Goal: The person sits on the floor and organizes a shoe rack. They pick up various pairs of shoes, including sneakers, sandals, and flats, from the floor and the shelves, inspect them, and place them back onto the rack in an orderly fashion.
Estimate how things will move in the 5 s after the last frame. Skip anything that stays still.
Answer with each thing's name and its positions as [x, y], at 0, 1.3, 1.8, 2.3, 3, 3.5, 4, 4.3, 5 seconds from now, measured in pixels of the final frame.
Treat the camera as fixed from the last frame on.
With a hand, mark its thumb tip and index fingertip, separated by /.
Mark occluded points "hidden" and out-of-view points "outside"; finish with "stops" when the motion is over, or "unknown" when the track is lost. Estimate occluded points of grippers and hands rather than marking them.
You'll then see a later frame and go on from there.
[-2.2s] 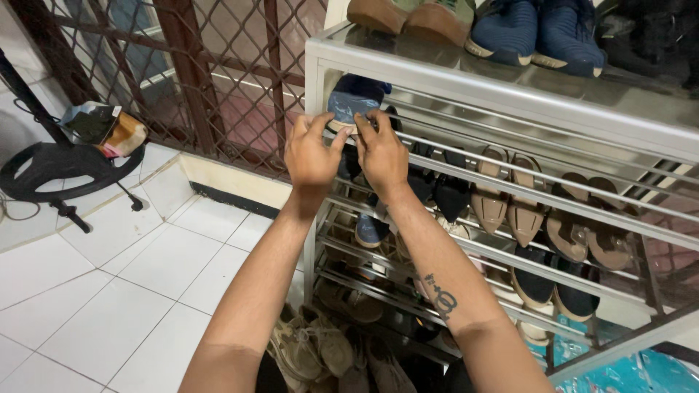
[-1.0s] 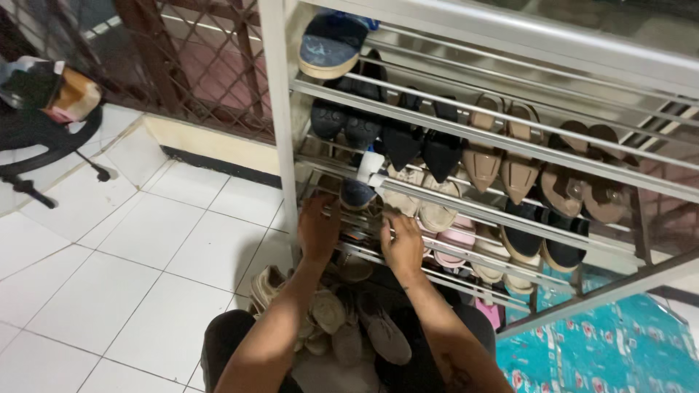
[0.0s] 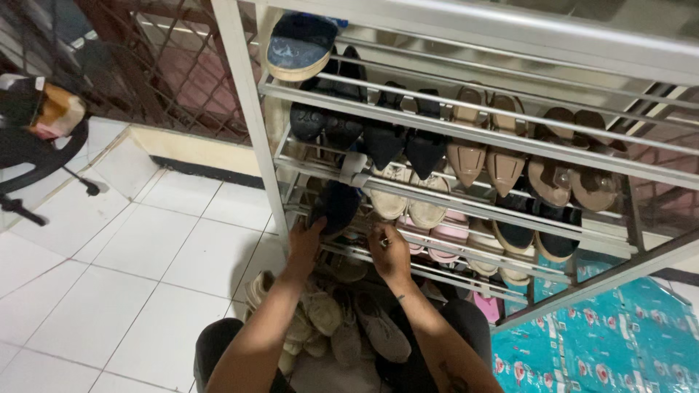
blue sneaker: [301, 43] [301, 43] [301, 43] [301, 43] [301, 43] [301, 43] [301, 43] [301, 43] [293, 28]
blue sneaker: [340, 202] [383, 230] [388, 246] [383, 242] [393, 237] [388, 228] [391, 175] [379, 101] [356, 37]
left hand: [323, 221]/[318, 228] [358, 254]/[330, 207] [391, 229]/[398, 202] [393, 205]/[411, 184] [397, 204]/[394, 197] [388, 164]/[385, 163] [407, 117]/[409, 98] [350, 119]/[345, 85] [307, 75]/[280, 24]
right hand: [373, 231]/[375, 227] [406, 212]/[421, 183] [412, 226]/[424, 190] [429, 218]/[384, 222] [431, 199]/[393, 205] [376, 319]/[412, 266] [386, 252]/[402, 246] [379, 171]/[385, 145] [349, 89]/[346, 36]

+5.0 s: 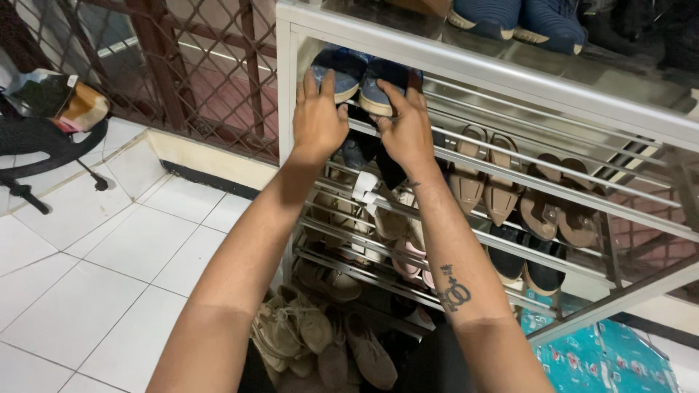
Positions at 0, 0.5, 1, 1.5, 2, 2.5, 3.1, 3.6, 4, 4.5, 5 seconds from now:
blue sneaker: [339, 72] [336, 75] [338, 78] [338, 89] stops
blue sneaker: [388, 84] [384, 92] [382, 90] [386, 104] stops
black canvas shoe: [508, 251] [508, 251] [508, 251] [508, 251] [508, 251] [508, 251] [506, 264] [476, 265] [453, 301] [453, 277] [456, 240]
left hand: [343, 108]/[328, 68] [344, 105]/[322, 70] [337, 108]/[321, 72] [347, 172]/[346, 158] [368, 257]/[367, 247] [406, 274]/[407, 267] [434, 288]/[439, 285] [447, 292]/[441, 279] [417, 338]/[418, 318] [413, 324]/[410, 278] [413, 285]/[401, 228]
right hand: [377, 123]/[381, 82] [362, 129]/[392, 90] [360, 120]/[390, 83] [401, 193]/[406, 186] [416, 263]/[421, 261] [474, 282]/[491, 280] [494, 280]/[506, 285] [458, 307]/[469, 304] [423, 358]/[452, 337] [426, 346]/[465, 312] [430, 312]/[473, 267]

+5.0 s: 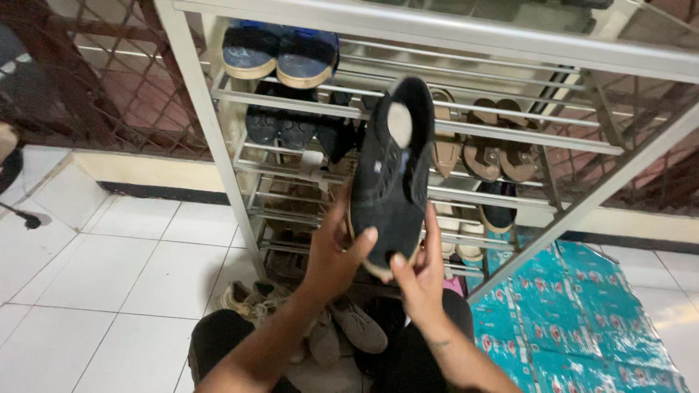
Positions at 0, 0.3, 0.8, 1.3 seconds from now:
black canvas shoe: [392, 175] [397, 132] [390, 83] [385, 68]
left hand: [372, 235]/[352, 182] [379, 172]/[357, 131] [379, 92]/[355, 67] [378, 97]/[359, 73]
right hand: [394, 256]/[428, 206] [400, 195]/[430, 153] [387, 134]/[395, 111] [377, 109]/[389, 87]

